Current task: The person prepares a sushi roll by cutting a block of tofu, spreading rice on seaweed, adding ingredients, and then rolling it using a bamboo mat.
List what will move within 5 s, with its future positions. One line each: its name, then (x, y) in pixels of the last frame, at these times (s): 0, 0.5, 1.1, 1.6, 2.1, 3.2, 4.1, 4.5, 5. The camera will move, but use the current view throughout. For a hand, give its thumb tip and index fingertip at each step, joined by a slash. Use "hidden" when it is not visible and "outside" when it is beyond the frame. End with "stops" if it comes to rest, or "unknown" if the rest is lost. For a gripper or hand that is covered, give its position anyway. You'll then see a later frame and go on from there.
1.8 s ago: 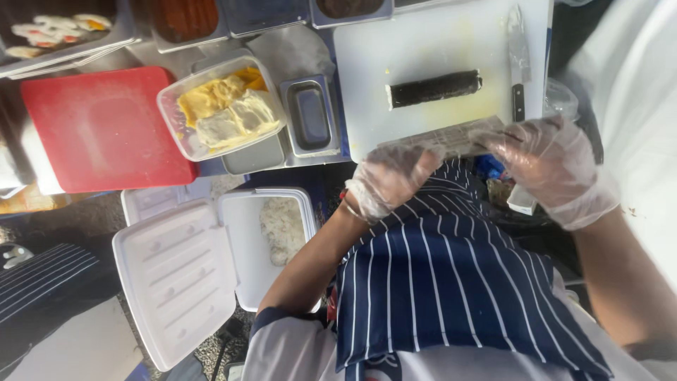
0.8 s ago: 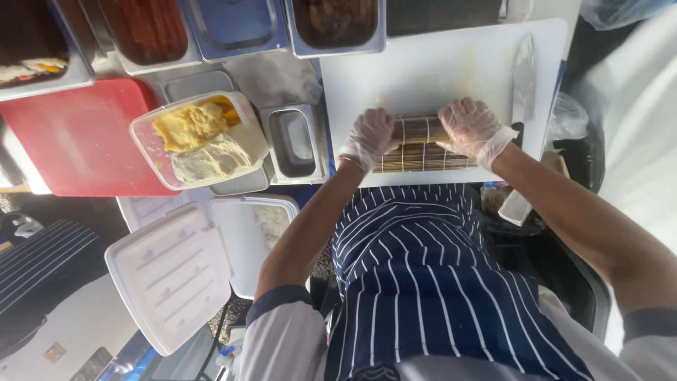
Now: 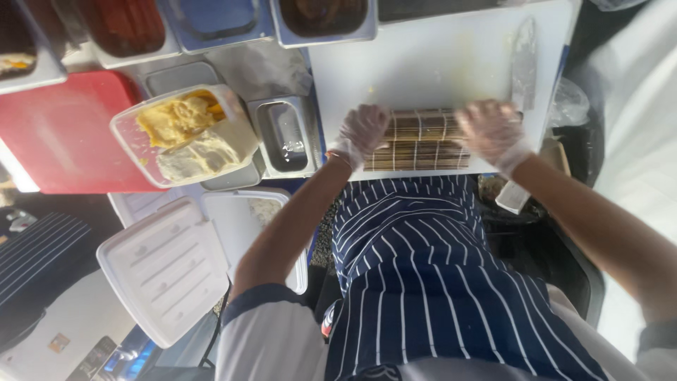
bamboo sushi mat: (419, 140) (417, 136) (411, 136) (408, 141) (409, 130) (436, 123) (435, 116) (436, 120) (435, 123)
black-handled kitchen knife: (523, 72) (523, 72) (514, 65) (494, 34) (506, 10) stops
left hand: (390, 142)/(382, 115) (419, 147)/(408, 100) (377, 171)/(350, 145) (369, 171)/(347, 155) (360, 163)/(348, 154) (389, 151)/(386, 160) (395, 143)/(378, 112) (385, 149)/(380, 113) (377, 125)/(385, 88)
right hand: (451, 143)/(457, 107) (408, 142)/(417, 99) (506, 128)/(528, 110) (527, 68)/(537, 39) (496, 131)/(497, 115) (448, 132)/(453, 110) (405, 117)/(399, 93) (398, 133)/(401, 97) (400, 130)/(403, 94)

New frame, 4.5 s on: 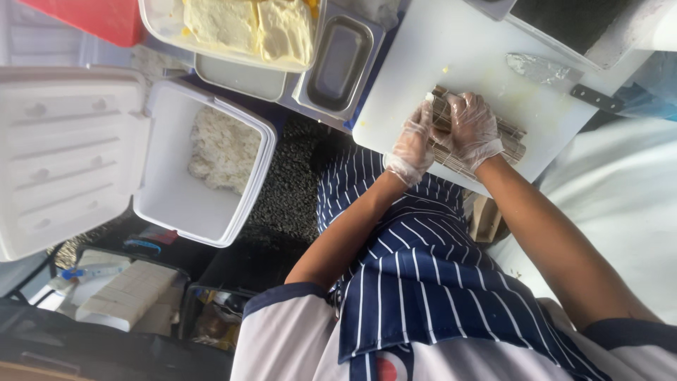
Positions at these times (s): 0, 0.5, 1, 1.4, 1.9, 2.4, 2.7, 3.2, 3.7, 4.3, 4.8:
bamboo sushi mat: (473, 135) (463, 138) (465, 133) (461, 135) (474, 134) (581, 136) (489, 126) (478, 121) (469, 122) (466, 110) (452, 115)
left hand: (413, 138)/(427, 102) (411, 112)/(440, 83) (416, 124)/(426, 93) (413, 125)/(421, 91) (420, 143)/(416, 131) (488, 109)/(481, 106) (464, 157)/(470, 115) (479, 160)/(512, 125) (480, 162)/(502, 125) (493, 155)/(491, 139) (489, 155)/(500, 122)
right hand: (427, 129)/(452, 98) (426, 128)/(450, 97) (429, 125)/(448, 100) (423, 127)/(444, 97) (506, 171)/(507, 171) (617, 207)/(620, 216) (488, 191)/(493, 184) (503, 177)/(526, 150) (514, 172)/(519, 142) (534, 172)/(527, 159) (508, 158)/(505, 154)

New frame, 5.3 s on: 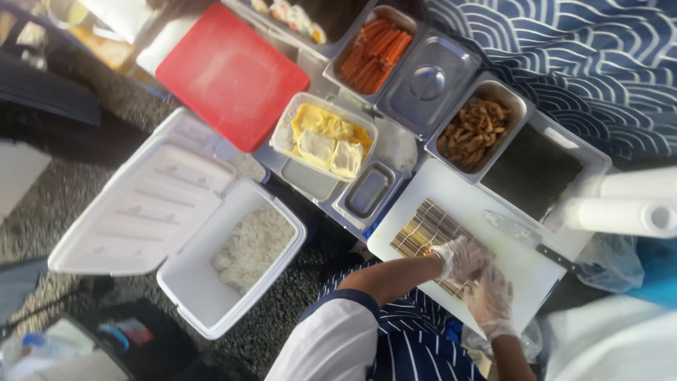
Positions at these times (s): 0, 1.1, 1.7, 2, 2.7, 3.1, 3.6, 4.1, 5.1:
bamboo sushi mat: (440, 246) (466, 265) (536, 238) (523, 275) (479, 279) (478, 280) (469, 283) (460, 274) (457, 278)
left hand: (468, 284)/(472, 265) (456, 279)/(467, 245) (488, 197)/(487, 192) (453, 260)/(454, 256) (428, 260)/(432, 233) (432, 264)/(443, 242) (443, 244)/(443, 239) (444, 255)/(437, 231) (441, 262)/(446, 253)
right hand: (468, 289)/(488, 259) (463, 283)/(491, 266) (593, 284)/(604, 297) (545, 346)/(553, 345) (448, 265)/(467, 244) (446, 266)/(462, 246) (442, 268)/(456, 239) (453, 276)/(476, 258) (471, 292)/(491, 279)

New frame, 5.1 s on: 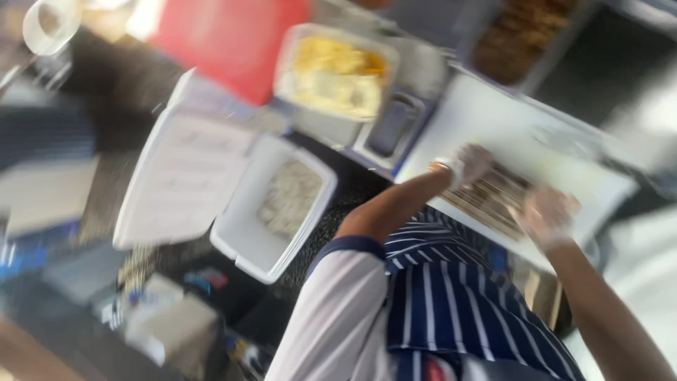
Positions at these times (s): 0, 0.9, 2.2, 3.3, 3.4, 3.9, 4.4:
bamboo sushi mat: (492, 198) (556, 203) (483, 188) (505, 164) (504, 161) (515, 164) (544, 130)
left hand: (472, 184)/(476, 173) (510, 172)/(504, 165) (485, 198)/(490, 168) (474, 179)/(481, 151) (485, 172)/(489, 156) (476, 178)/(466, 151) (469, 113)/(475, 104)
right hand: (508, 210)/(531, 193) (616, 242)/(622, 243) (491, 199)/(513, 186) (513, 194)/(532, 176) (503, 188)/(519, 173) (525, 193)/(541, 197) (556, 167)/(564, 159)

